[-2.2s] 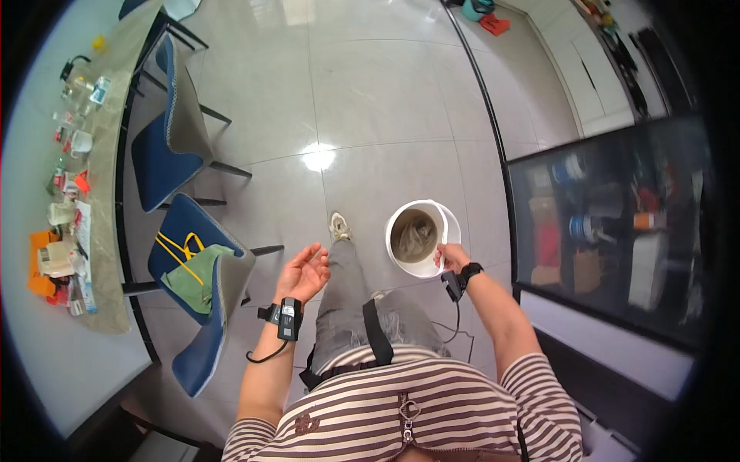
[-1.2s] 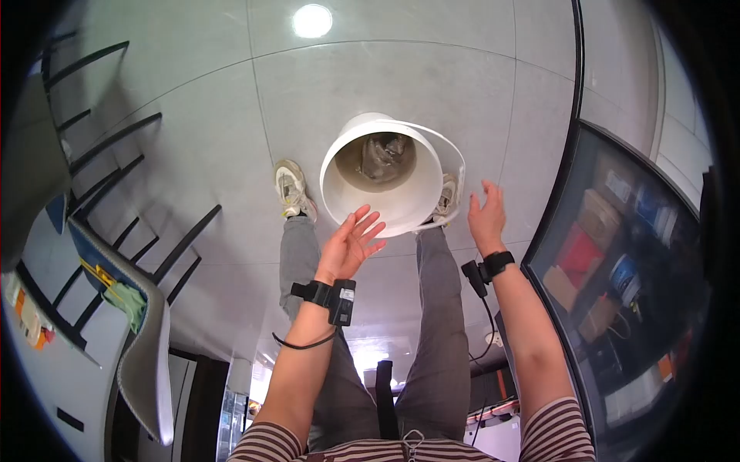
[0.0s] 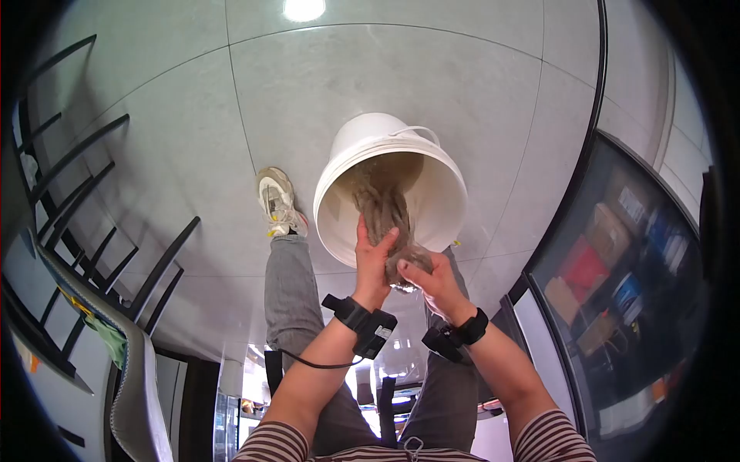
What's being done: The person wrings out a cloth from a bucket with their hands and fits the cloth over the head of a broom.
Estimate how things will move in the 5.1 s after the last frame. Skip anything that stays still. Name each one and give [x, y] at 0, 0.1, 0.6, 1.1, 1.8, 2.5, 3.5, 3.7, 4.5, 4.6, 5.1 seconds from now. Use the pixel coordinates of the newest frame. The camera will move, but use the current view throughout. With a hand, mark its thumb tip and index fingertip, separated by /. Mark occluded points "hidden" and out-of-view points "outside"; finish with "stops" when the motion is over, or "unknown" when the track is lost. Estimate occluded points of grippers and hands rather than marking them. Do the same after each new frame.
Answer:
gray-brown cloth: [388, 226] [389, 224] [386, 207] [379, 183] [382, 246] [387, 220] [385, 225] [389, 228] [381, 179] [382, 184] [375, 214]
left hand: [389, 224]/[377, 211] [389, 228]/[379, 215] [388, 232]/[380, 221] [357, 237]/[357, 220] [373, 222]/[361, 213] [383, 232]/[374, 208] [377, 228]/[382, 218] [383, 228]/[385, 219] [343, 228]/[352, 221] [348, 230]/[356, 222] [350, 216]/[374, 208]
right hand: [402, 266]/[393, 260] [394, 248]/[385, 248] [402, 191]/[403, 193] [389, 187]/[386, 156] [410, 290]/[390, 270] [398, 214]/[395, 207] [387, 223]/[393, 221] [396, 205]/[395, 214] [386, 179]/[389, 151] [384, 172]/[389, 150] [390, 268]/[391, 255]

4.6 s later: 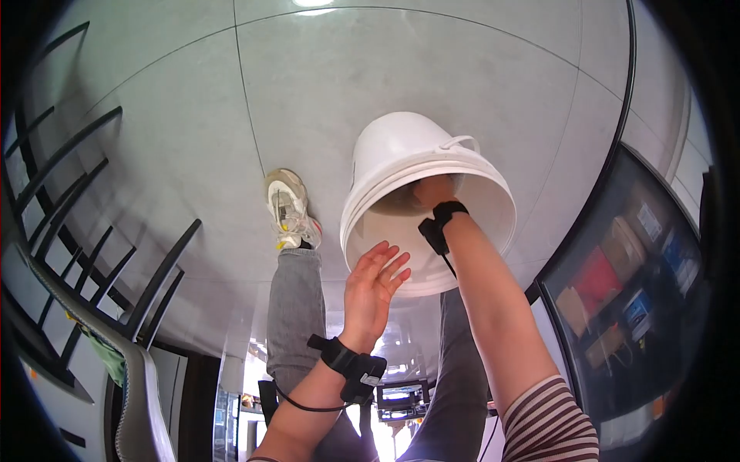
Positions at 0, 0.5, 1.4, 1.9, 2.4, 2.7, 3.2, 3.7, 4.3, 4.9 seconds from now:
gray-brown cloth: [410, 194] [418, 243] [421, 239] [424, 243] [431, 247] [425, 256] [418, 246] [419, 252] [433, 246] [421, 250]
left hand: [379, 256]/[387, 244] [385, 243]/[408, 230] [415, 246]/[419, 257] [407, 245]/[414, 256] [428, 256]/[430, 265] [418, 251]/[422, 260] [426, 258]/[427, 271] [409, 251]/[415, 265] [414, 272]/[407, 233] [395, 266]/[392, 237]
right hand: [410, 179]/[417, 154] [428, 303]/[431, 290] [428, 220]/[432, 216] [423, 283]/[426, 269] [447, 235]/[447, 226] [435, 295]/[433, 275] [431, 237]/[432, 230] [416, 265]/[425, 256] [459, 272]/[457, 262] [461, 239]/[460, 232]

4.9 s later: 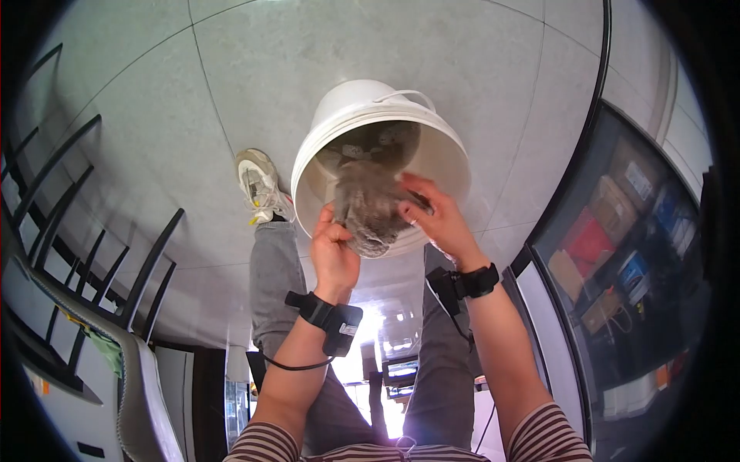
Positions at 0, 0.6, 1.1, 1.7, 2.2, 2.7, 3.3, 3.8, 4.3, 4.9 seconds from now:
gray-brown cloth: [372, 206] [383, 203] [387, 187] [372, 199] [376, 196] [382, 200] [380, 203] [384, 207] [379, 208] [387, 216]
left hand: [347, 224]/[343, 196] [342, 207]/[335, 188] [359, 212]/[358, 209] [362, 208]/[373, 210] [362, 209]/[383, 213] [362, 210]/[378, 221] [373, 210]/[386, 229] [384, 224]/[395, 236] [386, 225]/[398, 225] [387, 221]/[405, 222]
right hand: [413, 192]/[412, 185] [429, 197]/[426, 208] [433, 215]/[429, 218] [378, 238]/[389, 231] [370, 215]/[382, 216] [359, 235]/[369, 238] [377, 225]/[382, 227] [377, 211]/[384, 213] [379, 226]/[388, 231] [399, 191]/[407, 203]

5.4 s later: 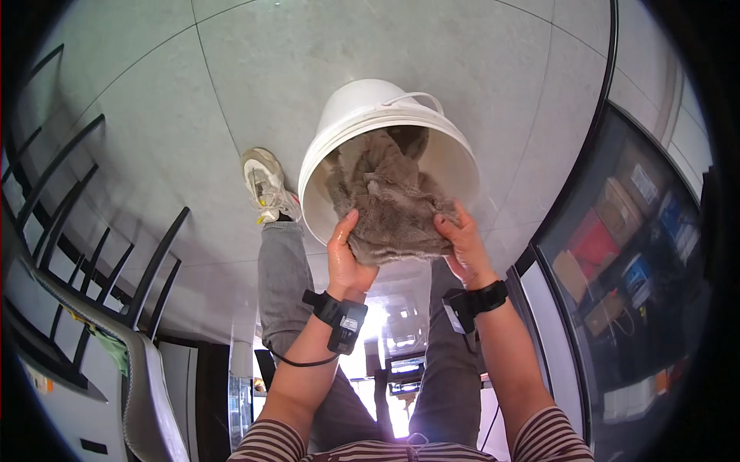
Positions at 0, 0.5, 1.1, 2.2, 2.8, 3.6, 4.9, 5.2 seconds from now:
gray-brown cloth: [388, 201] [406, 200] [396, 196] [394, 185] [368, 193] [375, 166] [413, 203] [402, 194]
left hand: [353, 210]/[370, 197] [390, 224]/[400, 224] [384, 220]/[393, 205] [374, 230]/[373, 213] [351, 230]/[373, 229] [355, 223]/[357, 210] [365, 216]/[364, 209] [381, 232]/[381, 203]
right hand: [435, 216]/[429, 198] [408, 246]/[410, 207] [428, 220]/[430, 213] [449, 194]/[434, 181] [347, 245]/[365, 247] [374, 134]/[373, 119] [448, 261]/[439, 233] [444, 234]/[437, 211]

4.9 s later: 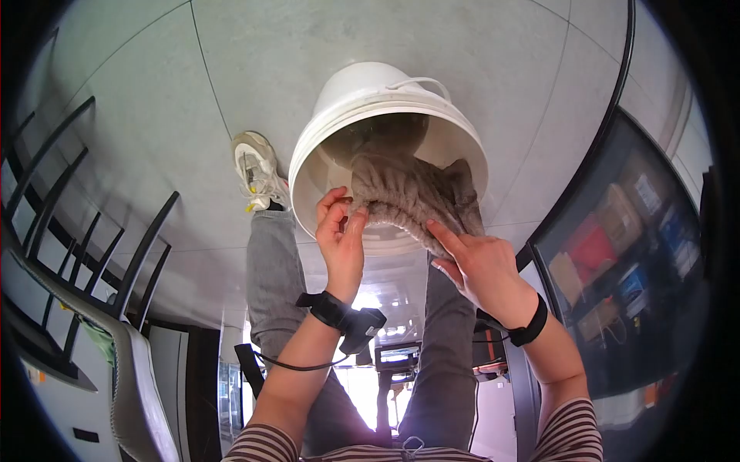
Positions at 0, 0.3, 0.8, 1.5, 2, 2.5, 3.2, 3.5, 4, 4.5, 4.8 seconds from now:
gray-brown cloth: [414, 199] [402, 188] [386, 166] [392, 152] [395, 205] [386, 194] [405, 223] [397, 210] [371, 192] [406, 194] [401, 225]
left hand: [361, 210]/[360, 203] [378, 229]/[379, 197] [393, 240]/[403, 217] [365, 214]/[370, 200] [367, 201]/[380, 192] [389, 236]/[379, 209] [390, 222]/[398, 177] [411, 221]/[392, 172] [382, 196]/[360, 166] [381, 186]/[372, 158] [391, 207]/[401, 160]
right hand: [448, 264]/[441, 233] [446, 234]/[440, 210] [412, 217]/[397, 183] [403, 179]/[400, 157] [436, 241]/[442, 195] [384, 213]/[376, 195] [417, 250]/[390, 244] [391, 253]/[381, 214] [376, 223]/[383, 204] [403, 225]/[395, 199] [417, 251]/[396, 256]

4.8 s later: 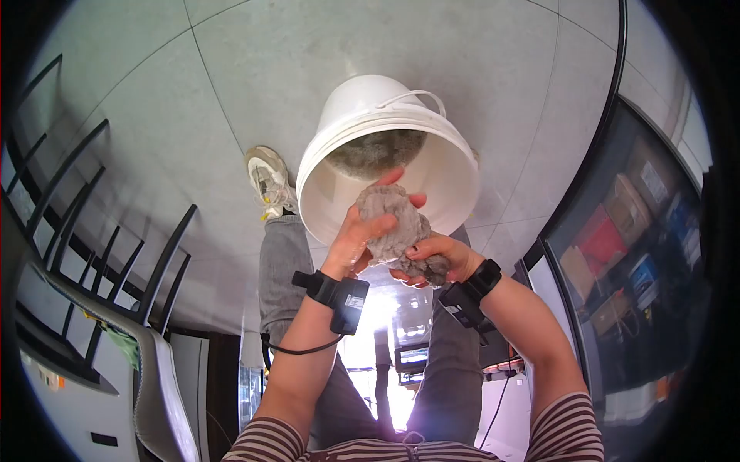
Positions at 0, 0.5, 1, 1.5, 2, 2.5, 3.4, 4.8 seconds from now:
gray-brown cloth: [397, 229] [379, 217] [361, 206] [387, 217] [412, 229] [389, 231] [372, 218] [377, 216]
left hand: [383, 214]/[395, 169] [399, 211]/[383, 194] [377, 191]/[359, 182] [365, 181]/[361, 168] [418, 222]/[411, 207] [384, 187]/[388, 221] [352, 187]/[368, 195] [397, 213]/[386, 206]
right hand: [412, 252]/[395, 256] [383, 262]/[378, 237] [383, 228]/[382, 198] [391, 235]/[391, 198] [421, 227]/[398, 233] [385, 265]/[384, 245] [388, 231]/[380, 196] [369, 251]/[375, 223]

